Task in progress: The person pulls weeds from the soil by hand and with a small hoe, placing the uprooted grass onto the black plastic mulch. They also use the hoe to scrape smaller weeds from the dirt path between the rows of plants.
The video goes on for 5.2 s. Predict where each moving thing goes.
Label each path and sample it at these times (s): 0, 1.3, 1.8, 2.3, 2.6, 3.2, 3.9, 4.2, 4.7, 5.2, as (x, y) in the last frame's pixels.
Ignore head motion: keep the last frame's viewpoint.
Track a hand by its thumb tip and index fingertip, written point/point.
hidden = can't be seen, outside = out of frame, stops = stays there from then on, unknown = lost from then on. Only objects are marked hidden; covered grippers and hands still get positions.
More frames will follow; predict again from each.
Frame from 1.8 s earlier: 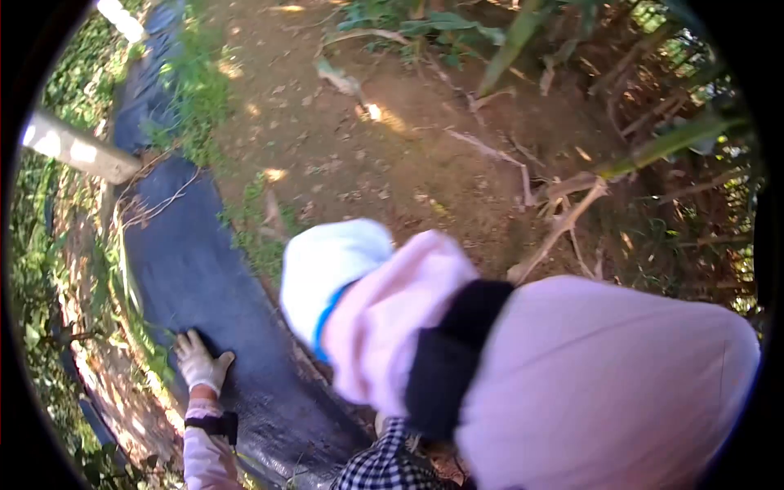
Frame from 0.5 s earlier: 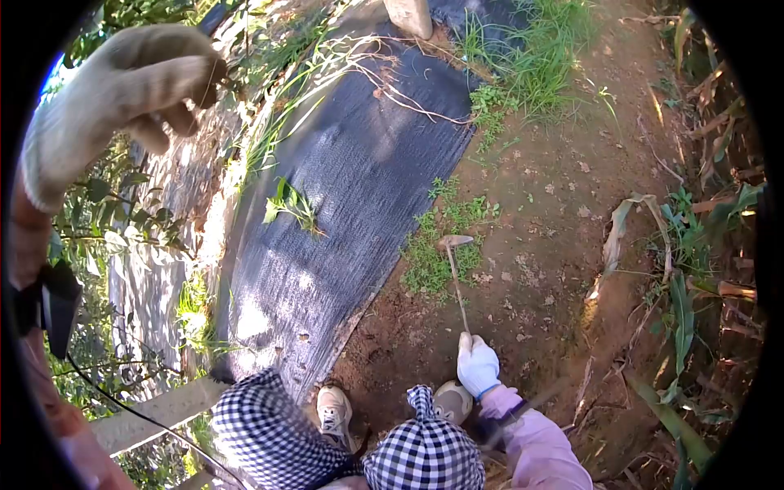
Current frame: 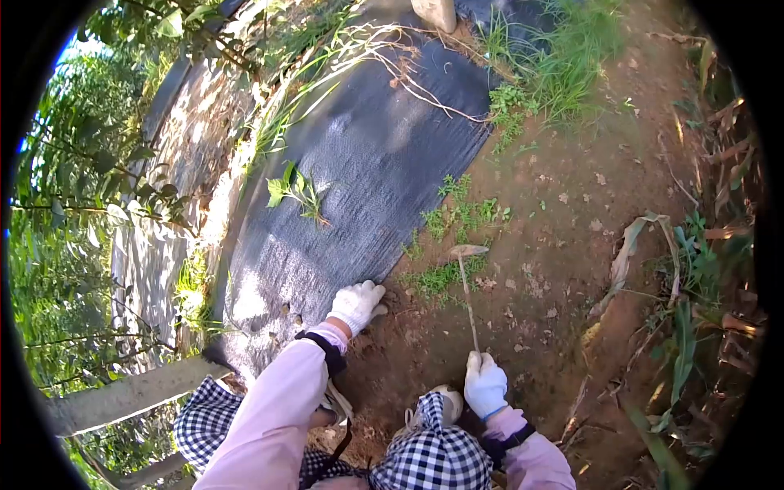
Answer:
small hand hoe: (469, 306) (459, 323) (470, 302) (443, 298) (449, 306) (458, 275) (487, 236) (472, 253) (485, 265) (525, 272)
handful of small green weeds: (431, 281) (434, 280) (395, 289) (408, 258) (416, 259) (433, 227) (456, 200) (457, 207) (466, 216) (457, 198)
left hand: (384, 312)/(380, 293) (435, 291)/(425, 266) (387, 287)/(384, 276) (425, 274)/(413, 243) (428, 272)/(418, 257) (446, 243)/(433, 222) (455, 214)/(455, 186) (457, 217)/(450, 198) (472, 229)/(461, 208) (460, 212)/(456, 205)
right hand: (473, 354)/(476, 363) (463, 369)/(469, 379) (472, 349)/(471, 360) (447, 342)/(452, 355) (455, 351)/(461, 361) (456, 321)/(459, 336) (483, 280)/(480, 296) (469, 300)/(467, 316) (481, 311)/(480, 325) (507, 326)/(495, 335)

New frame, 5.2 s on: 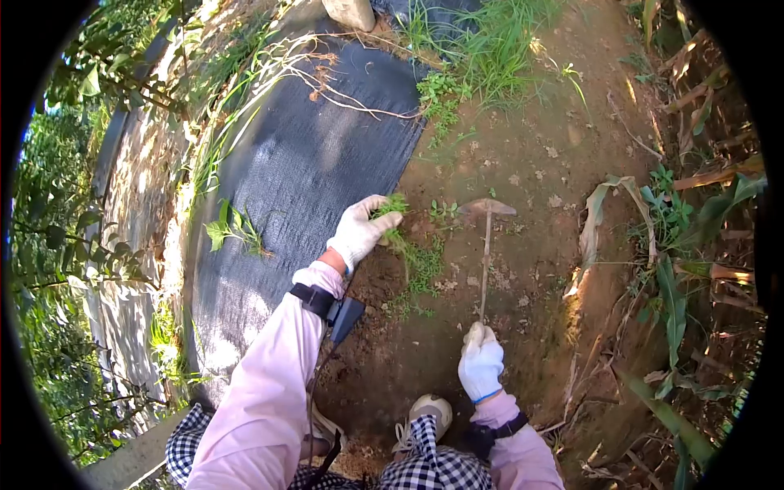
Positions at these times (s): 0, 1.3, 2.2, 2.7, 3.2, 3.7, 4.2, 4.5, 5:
small hand hoe: (485, 267) (469, 280) (460, 291) (439, 277) (445, 315) (447, 306) (462, 307) (443, 296) (441, 302)
handful of small green weeds: (391, 208) (414, 232) (409, 257) (404, 257) (421, 266) (388, 276) (387, 265) (417, 259) (333, 238)
left hand: (401, 220)/(396, 213) (416, 234)/(416, 222) (418, 269)/(402, 236) (410, 271)/(398, 239) (428, 276)/(413, 253) (392, 289)/(388, 268) (396, 270)/(383, 255) (420, 274)/(401, 249) (343, 247)/(335, 223)
right hand: (476, 326)/(466, 337) (466, 331)/(462, 343) (454, 341)/(448, 352) (445, 328)/(445, 340) (453, 363)/(455, 372) (455, 355)/(457, 365) (467, 359)/(466, 369) (449, 346)/(451, 355) (451, 350)/(453, 361)

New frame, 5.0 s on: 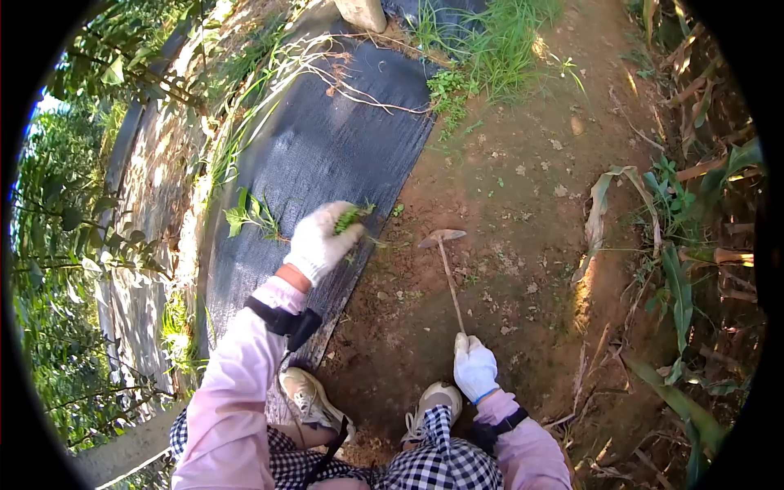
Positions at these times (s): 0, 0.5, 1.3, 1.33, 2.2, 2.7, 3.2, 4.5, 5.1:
small hand hoe: (452, 288) (443, 266) (430, 290) (438, 291) (558, 355) (547, 336) (550, 332) (518, 304) (474, 254)
left hand: (358, 228)/(351, 207) (390, 242)/(385, 223) (388, 242)/(378, 236) (383, 241)/(374, 236) (512, 351)/(516, 340) (474, 288)/(472, 261) (496, 283)/(503, 269) (407, 263)/(402, 243) (288, 214)/(286, 180)
right hand: (462, 335)/(464, 347) (449, 315)/(452, 328) (446, 337)/(451, 349) (453, 339)/(456, 351) (537, 400)/(523, 407) (528, 383)/(515, 392) (530, 378)/(516, 387) (506, 358)/(496, 371) (474, 317)/(487, 329)

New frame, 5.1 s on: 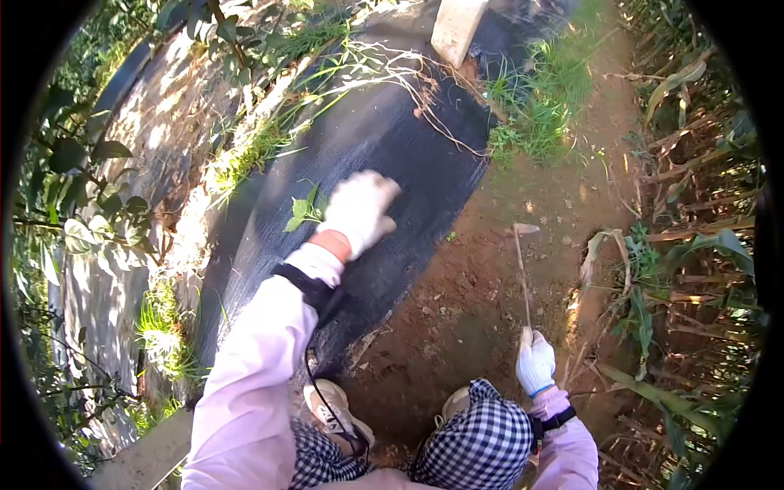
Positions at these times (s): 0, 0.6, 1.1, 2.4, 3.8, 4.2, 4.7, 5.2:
small hand hoe: (524, 282) (583, 247) (519, 189) (376, 29) (341, 51) (323, 34) (308, 26) (181, 201)
broad-leaved weed sprig: (306, 211) (306, 211) (231, 210) hidden hidden hidden hidden hidden
large bunch of long grass: hidden (315, 43) (315, 43) (315, 43) (315, 43) (315, 45) (317, 33) (224, 175)
left hand: (388, 224)/(393, 190) (438, 319)/(440, 319) (227, 209)/(220, 188) (379, 31)/(390, 37) (344, 51)/(343, 60) (329, 39)/(334, 45) (296, 37)/(309, 46) (196, 225)/(195, 228)
right hand: (527, 329)/(526, 339) (587, 305)/(599, 317) (547, 226)/(550, 242) (465, 55)/(471, 63) (467, 135)/(484, 159) stops

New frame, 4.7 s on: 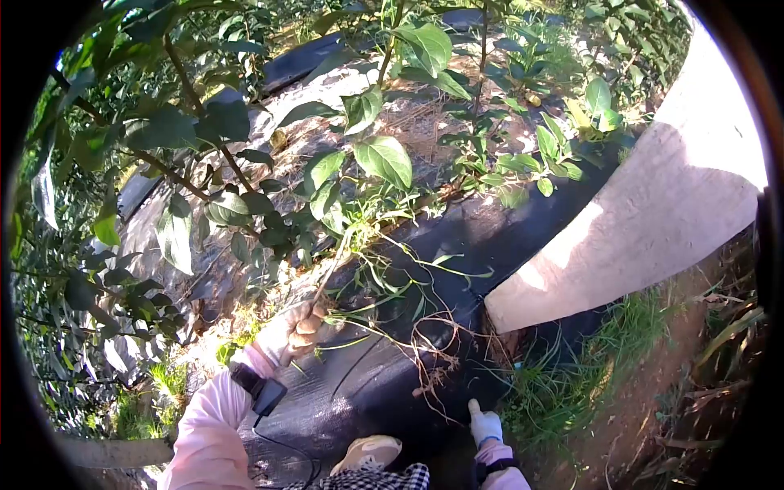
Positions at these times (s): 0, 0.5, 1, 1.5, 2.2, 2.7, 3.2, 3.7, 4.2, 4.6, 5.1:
small hand hoe: (326, 279) (198, 367) (317, 295) (354, 253) (369, 255) (355, 270) (420, 308) (457, 340) stops
large bunch of long grass: (371, 227) (245, 337) (327, 270) (355, 245) (367, 240) (368, 251) (389, 253) (414, 287) stops
left hand: (304, 302)/(317, 315) (205, 395)/(204, 392) (311, 320)/(308, 315) (358, 268)/(354, 269) (366, 275)/(361, 278) (350, 292)/(351, 296) (429, 343)/(435, 345) (373, 230)/(368, 226) (378, 243)/(371, 237) (384, 236)/(365, 235) (373, 230)/(369, 218)
right hand: (474, 401)/(476, 422) (472, 404)/(477, 421) (473, 404)/(476, 424) (473, 405)/(479, 424) (475, 405)/(478, 424) (474, 405)/(479, 424) (415, 370)/(431, 358) (453, 393)/(456, 392) (448, 394)/(451, 395) stops

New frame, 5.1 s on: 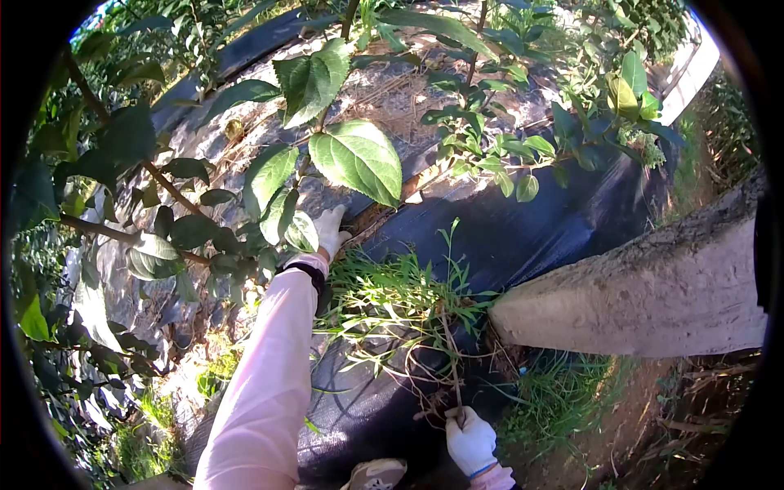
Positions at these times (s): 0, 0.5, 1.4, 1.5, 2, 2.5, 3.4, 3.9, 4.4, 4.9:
small hand hoe: (452, 359) (451, 358) (368, 437) (386, 463) outside outside outside outside stops
large bunch of long grass: (398, 298) (400, 301) (305, 383) (295, 415) outside hidden hidden hidden hidden hidden
small grass tuft: (529, 392) (529, 392) (529, 392) (529, 392) (529, 392) (529, 392) (544, 373) (553, 370) (541, 400) (541, 385)
left hand: (348, 231)/(342, 216) (353, 231)/(348, 227) (301, 428)/(288, 418) (260, 418)/(251, 409) outside unknown
right hand: (451, 419)/(453, 418) (450, 419)/(451, 418) outside/(385, 488) outside outside outside outside outside stops

